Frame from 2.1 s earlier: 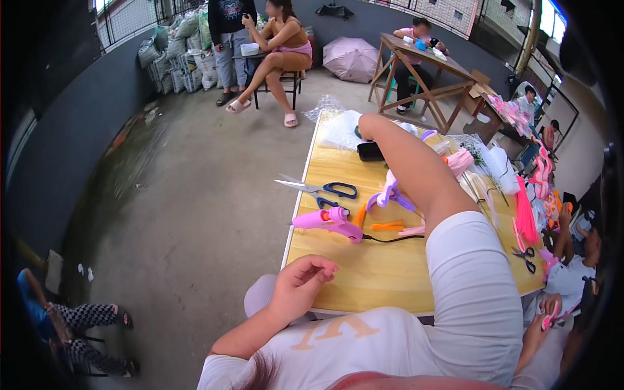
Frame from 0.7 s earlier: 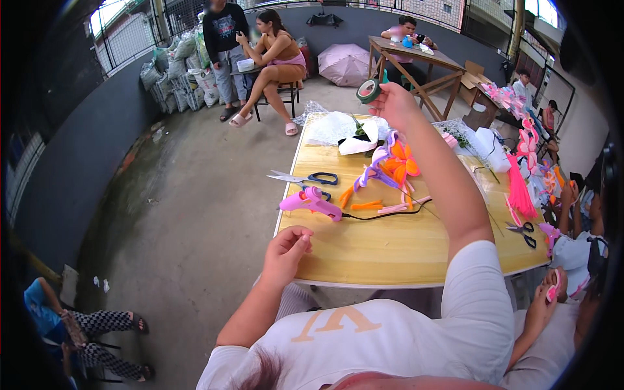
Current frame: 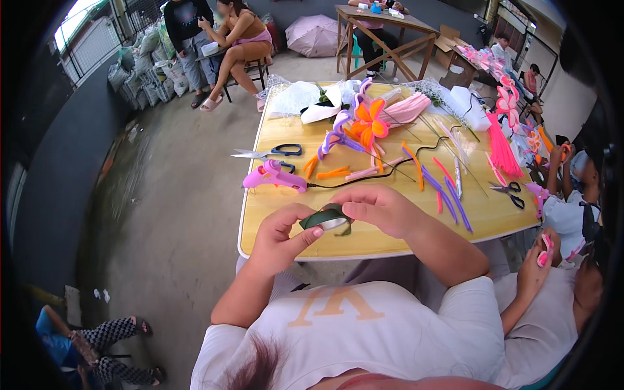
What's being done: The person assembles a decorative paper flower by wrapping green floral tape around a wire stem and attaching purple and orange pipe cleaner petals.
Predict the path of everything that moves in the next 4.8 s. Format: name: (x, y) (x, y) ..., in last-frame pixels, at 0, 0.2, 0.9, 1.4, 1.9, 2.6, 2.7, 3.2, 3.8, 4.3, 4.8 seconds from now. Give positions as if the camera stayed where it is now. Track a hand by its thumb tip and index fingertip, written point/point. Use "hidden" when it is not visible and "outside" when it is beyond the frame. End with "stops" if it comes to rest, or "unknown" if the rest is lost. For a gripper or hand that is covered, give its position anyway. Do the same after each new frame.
green floral tape roll: (326, 219) (306, 229) (335, 224) (342, 223) stops
purple and pink pipe cleaner flower on wire stem: (337, 135) (337, 135) (337, 135) (344, 126) (323, 118) (249, 215) (248, 220) (256, 220) (273, 204) stops
left hand: (321, 232)/(318, 222) (312, 237)/(307, 226) (331, 227)/(327, 213) (327, 223)/(320, 198) (300, 203)/(309, 185) (242, 229)/(256, 206) (237, 232)/(258, 206) (251, 233)/(265, 204) (265, 212)/(269, 201) (264, 213)/(271, 203) (265, 213)/(271, 206)
right hand: (343, 211)/(331, 207) (339, 238)/(325, 206) (384, 208)/(378, 198) (375, 148)/(375, 145) (363, 185)/(348, 184) (297, 253)/(285, 258) (299, 254)/(286, 260) (313, 259)/(306, 248) (312, 256)/(313, 250) stops

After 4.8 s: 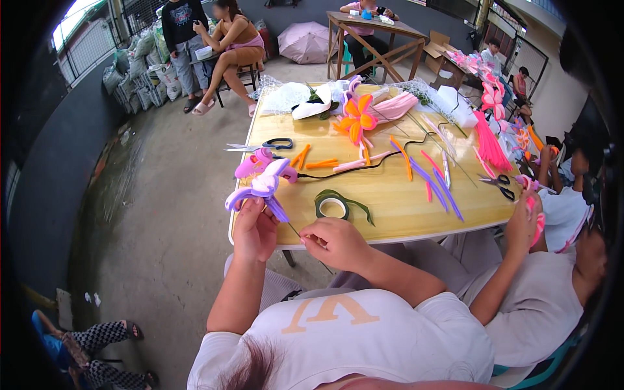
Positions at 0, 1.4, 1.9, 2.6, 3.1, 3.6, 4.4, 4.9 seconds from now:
purple and pink pipe cleaner flower on wire stem: (263, 190) (263, 189) (262, 189) (253, 182) (241, 188) (220, 202) (233, 192) (238, 197)
large blue-handled scissors: (262, 147) (262, 147) (262, 147) (262, 147) (262, 147) (270, 148) (415, 199) (400, 194)
left hand: (256, 199)/(263, 192) (255, 197)/(267, 186) (256, 194)/(273, 187) (245, 193)/(261, 178) (242, 201)/(248, 186) (229, 210)/(229, 208) (241, 203)/(242, 188) (244, 209)/(241, 188)
right hand: (307, 240)/(307, 237) (383, 201)/(366, 200) (369, 216)/(365, 213) (411, 161)/(408, 156) (295, 144)/(296, 137) (288, 156)/(275, 137) (431, 213)/(417, 196) (399, 206)/(419, 196)

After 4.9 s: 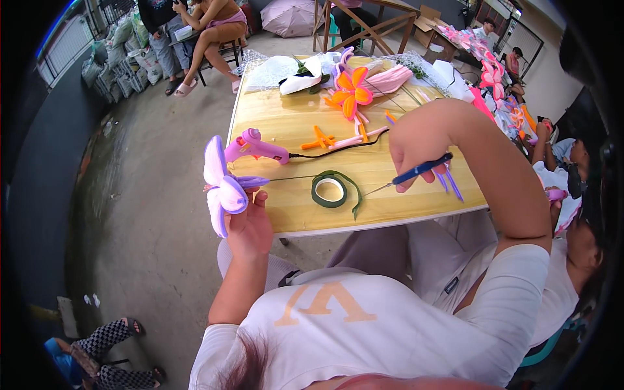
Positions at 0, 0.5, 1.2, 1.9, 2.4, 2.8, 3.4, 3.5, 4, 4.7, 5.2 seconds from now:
large blue-handled scissors: (405, 177) (387, 172) (384, 169) (406, 175) (377, 178) (382, 174) (402, 147) (392, 154) (395, 166) stops
right hand: (404, 190)/(424, 179) (384, 184)/(413, 170) (386, 185)/(401, 171) (418, 185)/(424, 173) (391, 192)/(402, 166) (398, 177)/(397, 164) (417, 153)/(411, 144) (402, 161)/(402, 152) (371, 190)/(371, 184) (389, 168)/(382, 165) (392, 172)/(383, 174)

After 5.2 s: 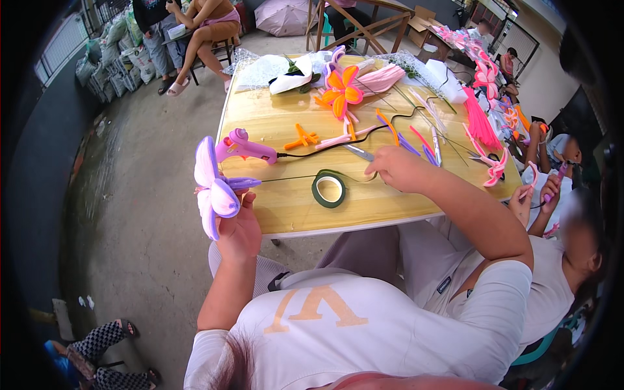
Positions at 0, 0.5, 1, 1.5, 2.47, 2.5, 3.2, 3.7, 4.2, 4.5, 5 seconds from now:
green floral tape roll: (329, 190) (329, 190) (329, 190) (340, 190) (365, 180) (366, 179) (365, 180) stops
purple and pink pipe cleaner flower on wire stem: (216, 187) (217, 187) (215, 187) (203, 176) (251, 146) (249, 144) (271, 144) (280, 148) (285, 148) stops
left hand: (226, 204)/(217, 175) (228, 201)/(217, 177) (228, 203)/(217, 177) (210, 184)/(215, 171) (256, 157)/(267, 143) (253, 156)/(265, 142) (275, 160)/(284, 152) (284, 163)/(291, 157) (303, 180)/(297, 159) (310, 179)/(296, 153) (298, 183)/(290, 158)
right hand: (383, 172)/(373, 174) (387, 171)/(378, 176) (378, 152)/(364, 152) (369, 159)/(367, 156) (347, 61)/(334, 57) (347, 69)/(333, 65) (317, 150)/(314, 154) (313, 163)/(313, 163) (313, 161)/(310, 160) (312, 157)/(308, 157) (316, 168)/(313, 167)

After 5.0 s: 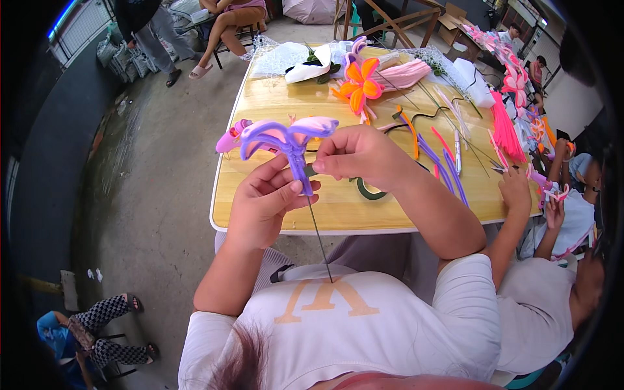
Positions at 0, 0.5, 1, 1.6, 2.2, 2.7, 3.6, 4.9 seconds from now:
green floral tape roll: (372, 188) hidden hidden (379, 177) (381, 175) hidden hidden hidden
purple and pink pipe cleaner flower on wire stem: (290, 142) (282, 143) (281, 143) (278, 143) (277, 139) (288, 133) (294, 131) (306, 129)
left hand: (299, 182)/(295, 154) (287, 185)/(289, 162) (285, 186)/(286, 163) (285, 188)/(286, 163) (282, 186)/(283, 167) (282, 178)/(288, 168) (286, 177)/(296, 166) (299, 181)/(309, 183)
right hand: (320, 168)/(317, 165) (308, 183)/(307, 183) (302, 186)/(305, 184) (297, 184)/(302, 184) (298, 186)/(299, 184) (302, 176)/(296, 172) stops

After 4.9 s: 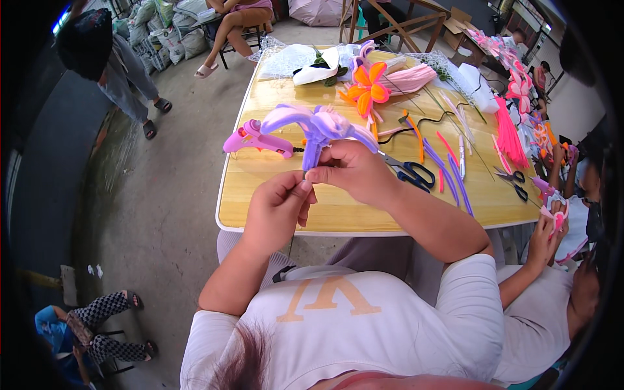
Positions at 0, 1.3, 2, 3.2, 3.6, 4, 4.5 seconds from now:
purple and pink pipe cleaner flower on wire stem: (315, 131) (317, 133) (325, 132) (318, 134) (324, 135) (325, 139) (317, 133)
left hand: (306, 183)/(316, 185) (296, 193)/(308, 197) (312, 182)/(319, 181) (310, 179)/(320, 188) (312, 182)/(321, 189) (300, 181)/(312, 186) (304, 176)/(317, 184)
right hand: (311, 176)/(308, 172) (318, 184)/(305, 177) (316, 177)/(310, 164) (316, 174)/(303, 151) (319, 176)/(300, 146) (314, 172)/(300, 140) (315, 166)/(309, 157)

